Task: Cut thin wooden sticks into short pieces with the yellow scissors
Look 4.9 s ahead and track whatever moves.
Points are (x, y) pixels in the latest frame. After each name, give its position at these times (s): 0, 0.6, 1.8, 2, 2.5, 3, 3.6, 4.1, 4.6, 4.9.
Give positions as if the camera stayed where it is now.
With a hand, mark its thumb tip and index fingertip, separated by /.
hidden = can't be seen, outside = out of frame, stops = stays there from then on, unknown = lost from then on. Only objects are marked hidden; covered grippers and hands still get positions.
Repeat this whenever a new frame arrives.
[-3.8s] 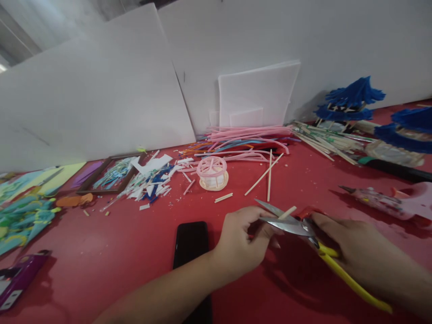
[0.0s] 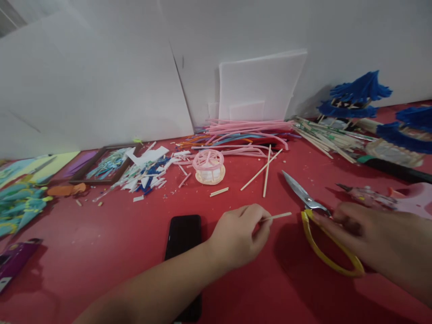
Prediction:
short wooden stick: (279, 216) (278, 229) (274, 234) (280, 235) (278, 229) (267, 234) hidden hidden hidden hidden
left hand: (266, 221)/(266, 228) (273, 233)/(266, 233) (258, 237)/(262, 235) (245, 220)/(250, 221) (238, 197)/(239, 192) (260, 230)/(251, 234) (171, 158)/(170, 161) (191, 175)/(189, 179) (209, 195)/(209, 196) (211, 197)/(209, 198)

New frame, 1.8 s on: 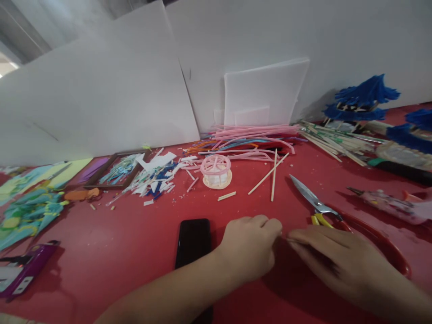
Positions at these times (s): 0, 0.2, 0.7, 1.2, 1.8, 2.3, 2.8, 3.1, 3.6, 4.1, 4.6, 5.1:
small cut wooden stick piece: (227, 194) (227, 194) (227, 194) (227, 194) (227, 194) (227, 194) (227, 192) (227, 193) (222, 190) (224, 189) (223, 187) (222, 180)
left hand: (268, 241)/(272, 239) (254, 224)/(259, 225) (246, 200)/(247, 196) (270, 234)/(261, 238) (180, 162)/(179, 166) (200, 179)/(197, 183) (217, 198)/(217, 200) (219, 200)/(217, 201) (215, 192)/(219, 192) (216, 184)/(219, 184) stops
right hand: (300, 241)/(289, 247) (305, 241)/(288, 240) (305, 234)/(290, 235) (305, 240)/(290, 247) (300, 245)/(288, 246) (299, 246)/(286, 247) (300, 246)/(287, 250) (300, 246)/(287, 250) (302, 251)/(288, 254) (306, 252)/(290, 255) (303, 249)/(287, 253) (300, 248)/(287, 253)

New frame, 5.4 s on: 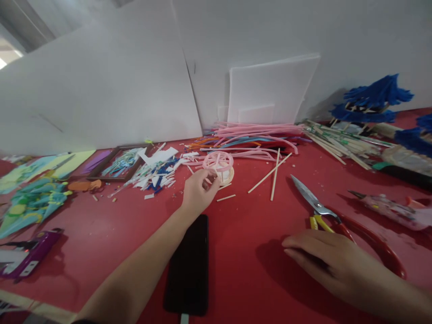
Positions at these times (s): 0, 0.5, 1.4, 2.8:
left hand: (215, 178)/(216, 180) (212, 165)/(215, 166) (187, 166)/(187, 162) (180, 170)/(184, 172)

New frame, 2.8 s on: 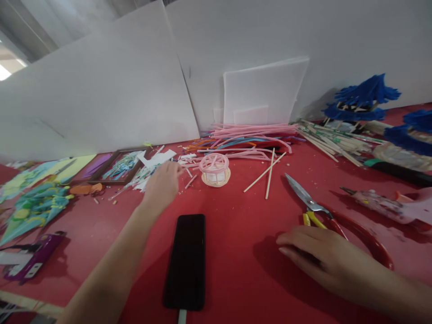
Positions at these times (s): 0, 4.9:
long wooden stick: (270, 174) (262, 177)
left hand: (178, 171)/(182, 174) (253, 196)/(263, 203)

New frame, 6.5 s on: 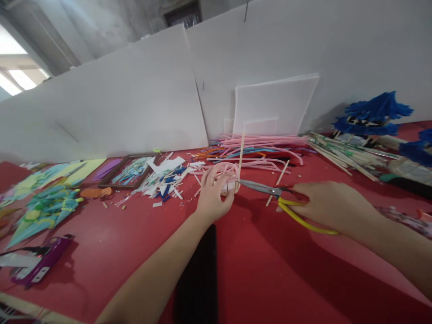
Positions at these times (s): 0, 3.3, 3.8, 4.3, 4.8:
scissors with yellow and red handles: (277, 193) hidden hidden (349, 244) (344, 255)
long wooden stick: (241, 162) (311, 225) (267, 183) (275, 191) (274, 220)
left hand: (228, 190)/(231, 175) (304, 228)/(287, 238) (277, 188)/(266, 195) (284, 198)/(269, 201) (297, 212)/(282, 212)

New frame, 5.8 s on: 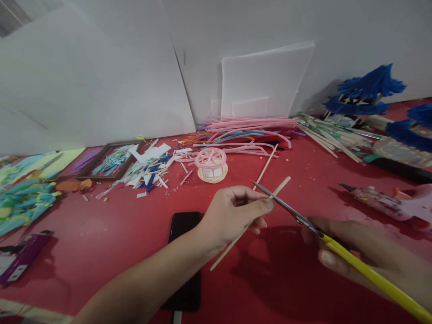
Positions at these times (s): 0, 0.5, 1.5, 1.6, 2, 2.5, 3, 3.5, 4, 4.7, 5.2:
scissors with yellow and red handles: (314, 229) (311, 233) (318, 246) (318, 246) (317, 243) (323, 247) (324, 248) (323, 248) (304, 237) (315, 212) (329, 217)
long wooden stick: (248, 226) (295, 210) (311, 227) (311, 227) (311, 224) (316, 233) (320, 235) (316, 232) (296, 222) (290, 201) (301, 215)
left hand: (286, 203)/(268, 207) (297, 219)/(282, 225) (290, 232)/(299, 240) (287, 230)/(297, 238) (280, 232)/(297, 241) (301, 236)/(302, 244) (308, 239)/(305, 250) (291, 237)/(300, 248) (276, 234)/(283, 235) (222, 183)/(226, 187) (241, 185)/(232, 182)
right hand: (306, 251)/(314, 259) (312, 242)/(301, 228) (308, 244)/(315, 241) (311, 243)/(315, 240) (314, 242)/(317, 242) (317, 247)/(311, 233) (317, 249)/(320, 243) (317, 242)/(317, 244) (302, 240)/(296, 229) (296, 210)/(301, 214) (299, 219)/(300, 195)

